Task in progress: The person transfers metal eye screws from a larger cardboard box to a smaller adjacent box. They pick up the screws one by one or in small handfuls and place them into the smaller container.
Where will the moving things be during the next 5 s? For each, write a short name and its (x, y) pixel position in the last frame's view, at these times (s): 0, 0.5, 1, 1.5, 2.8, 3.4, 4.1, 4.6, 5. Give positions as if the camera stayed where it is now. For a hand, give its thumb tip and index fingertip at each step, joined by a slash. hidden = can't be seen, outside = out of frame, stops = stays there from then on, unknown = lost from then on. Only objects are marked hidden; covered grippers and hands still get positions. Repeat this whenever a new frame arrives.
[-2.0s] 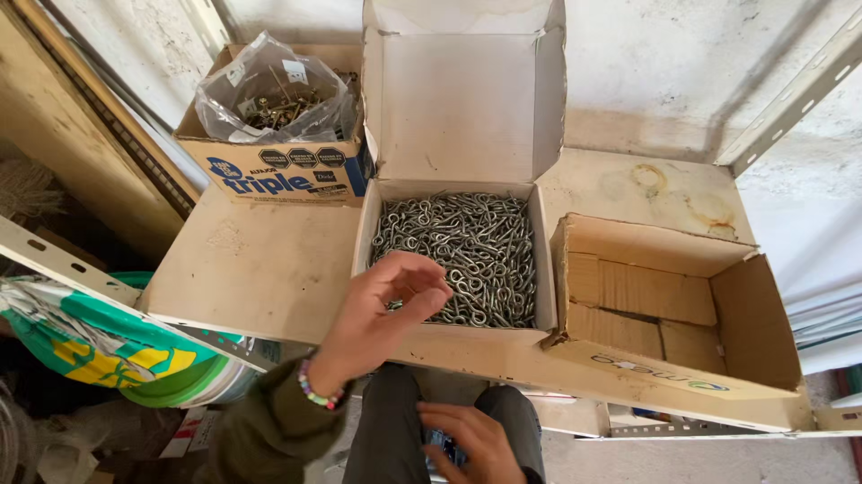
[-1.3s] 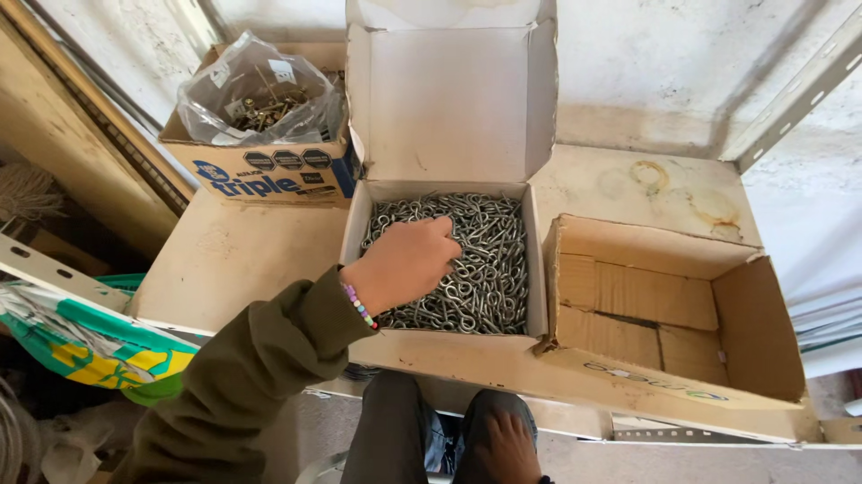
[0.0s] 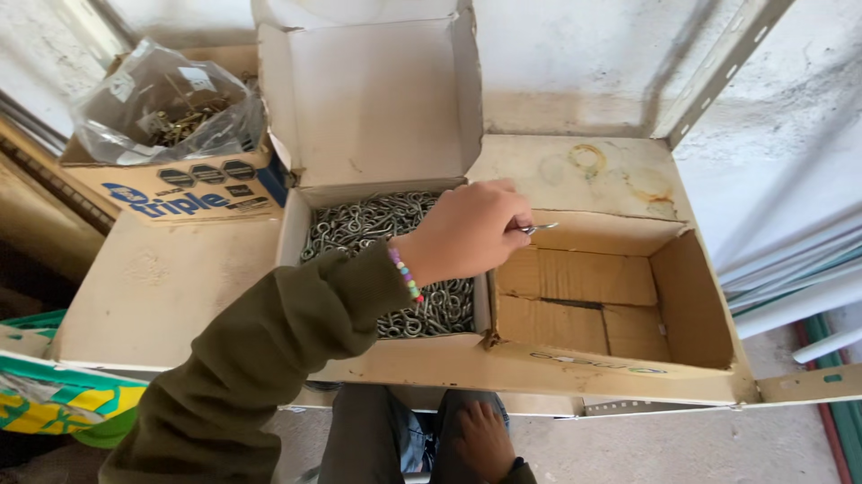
metal eye screw: (536, 227) (537, 235) (513, 255) stops
left hand: (521, 235)/(510, 235) (530, 232)/(504, 244) (459, 285)/(454, 278) (389, 433)/(380, 430) (394, 414)/(374, 374) stops
right hand: (456, 439)/(462, 421) (455, 443)/(460, 421) (461, 449)/(459, 425) (491, 347)/(482, 327) (533, 234)/(538, 228) (452, 245)/(456, 253) (519, 215)/(508, 201) (457, 242)/(447, 241) (450, 228)/(456, 237)

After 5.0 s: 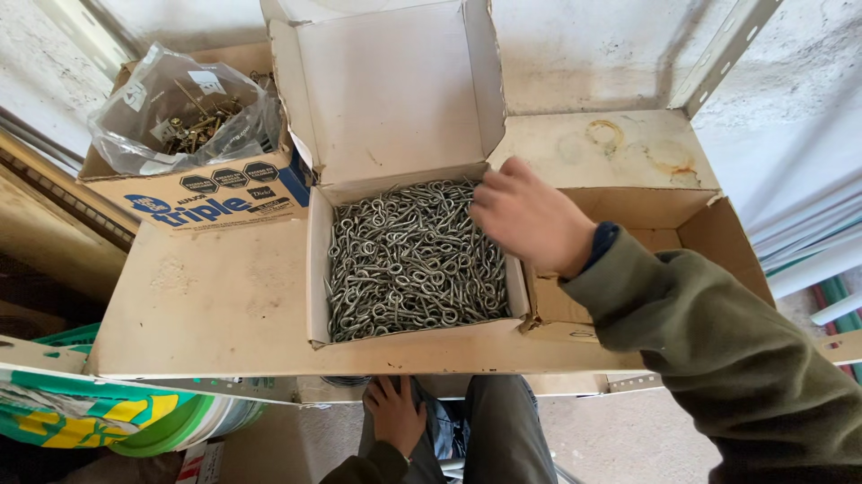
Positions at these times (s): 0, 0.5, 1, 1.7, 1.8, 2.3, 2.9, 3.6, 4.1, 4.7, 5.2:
metal eye screw: hidden hidden hidden (482, 239) (509, 212) hidden hidden hidden hidden hidden hidden
metal eye screw: hidden hidden hidden hidden hidden hidden (474, 235) (561, 286) stops
left hand: (425, 404)/(403, 369) (425, 405)/(404, 370) (427, 403)/(404, 368) (427, 404)/(404, 369) (427, 403)/(405, 368) (427, 403)/(403, 367) (426, 403)/(403, 369) (426, 403)/(403, 368) (426, 404)/(402, 367) (473, 416)/(467, 399) (456, 342)/(453, 334)
right hand: (486, 217)/(493, 226) (560, 184)/(557, 189) (492, 224)/(491, 227) (494, 238)/(492, 241) (496, 228)/(498, 230) (538, 217)/(537, 214) (489, 242)/(496, 248) (557, 209)/(550, 202) (493, 265)/(503, 256) (589, 354)/(587, 324) (601, 355)/(594, 335)

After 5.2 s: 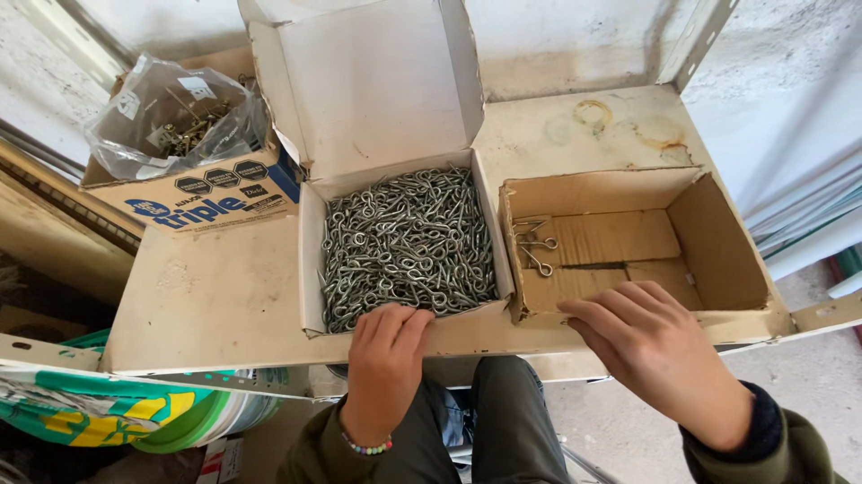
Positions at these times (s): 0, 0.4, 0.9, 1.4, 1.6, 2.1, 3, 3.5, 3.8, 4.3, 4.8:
metal eye screw: hidden hidden hidden hidden hidden hidden (516, 241) (545, 267) stops
left hand: (432, 321)/(429, 314) (427, 332)/(424, 332) (419, 335)/(415, 334) (422, 339)/(412, 321) (451, 315)/(445, 296) (474, 269)/(465, 263) (531, 204)/(519, 204) (459, 249)/(465, 251) (467, 242)/(477, 249) (475, 266)/(466, 254) (490, 207)/(478, 182)
right hand: (569, 326)/(561, 307) (564, 326)/(554, 307) (541, 326)/(540, 310) (512, 359)/(518, 340) (514, 396)/(535, 388) (496, 430)/(501, 405) (503, 452)/(496, 419) stops

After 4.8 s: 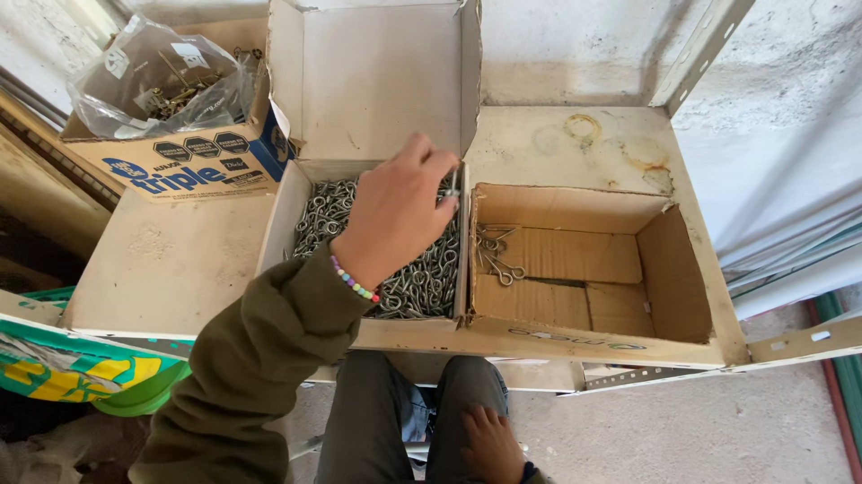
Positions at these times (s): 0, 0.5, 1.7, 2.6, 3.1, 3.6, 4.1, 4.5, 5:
small bunch of eye screws: hidden hidden hidden (447, 191) (478, 190) (487, 198) (482, 210) (474, 212) (475, 211)
left hand: (460, 203)/(451, 177) (451, 198)/(446, 187) (448, 227)/(421, 226) (445, 204)/(433, 200) (479, 205)/(479, 188) (499, 198)/(483, 206) (496, 213)/(477, 214) (492, 224)/(475, 225) (491, 219)/(476, 224)

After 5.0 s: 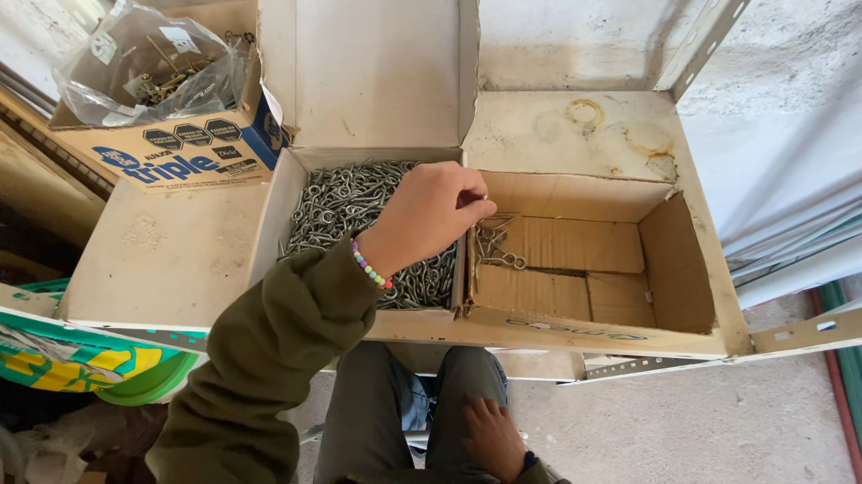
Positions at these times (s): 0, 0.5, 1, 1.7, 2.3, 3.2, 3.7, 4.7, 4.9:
small bunch of eye screws: (474, 200) (483, 196) (493, 250) (493, 250) (493, 250) (493, 250) (493, 250) hidden hidden
small bunch of eye screws: hidden hidden hidden hidden hidden hidden (444, 173) (487, 165) (489, 170)
left hand: (491, 208)/(475, 213) (501, 200)/(502, 198) (456, 179)/(468, 173) (426, 206)/(425, 202) (440, 198)/(435, 191) (428, 217)/(417, 211) (436, 190)/(423, 190) (498, 189)/(481, 189) (498, 192)/(480, 190)

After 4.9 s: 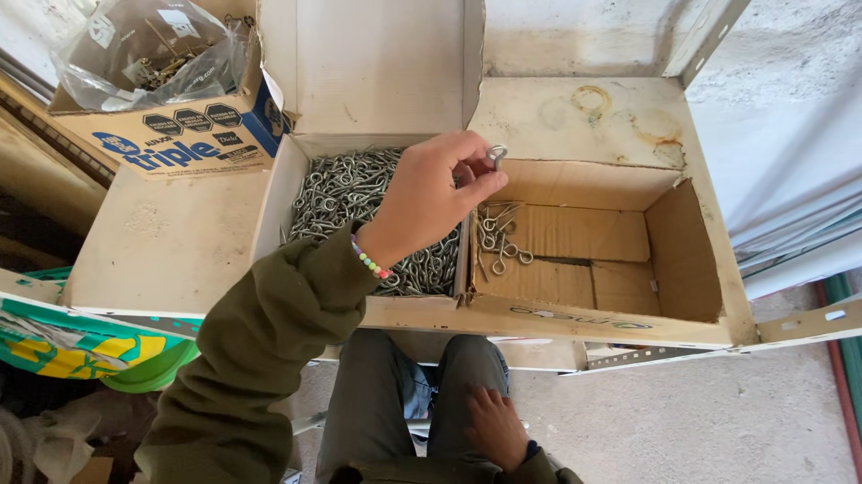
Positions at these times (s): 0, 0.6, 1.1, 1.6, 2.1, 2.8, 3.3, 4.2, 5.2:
small bunch of eye screws: (494, 157) (491, 227) (491, 227) (491, 227) hidden hidden hidden hidden hidden
small bunch of eye screws: hidden hidden hidden hidden hidden hidden (400, 194) (516, 168) (511, 155)
left hand: (503, 179)/(485, 177) (434, 290)/(437, 288) (400, 383)/(399, 375) (393, 361)/(389, 340) (386, 357)/(374, 320) stops
right hand: (469, 430)/(468, 399) (467, 430)/(466, 400) (466, 420)/(466, 390) (404, 369)/(403, 359) (357, 246)/(364, 228) (407, 239)/(385, 235) (411, 206)/(406, 190) (520, 188)/(518, 174) (516, 170)/(514, 161)

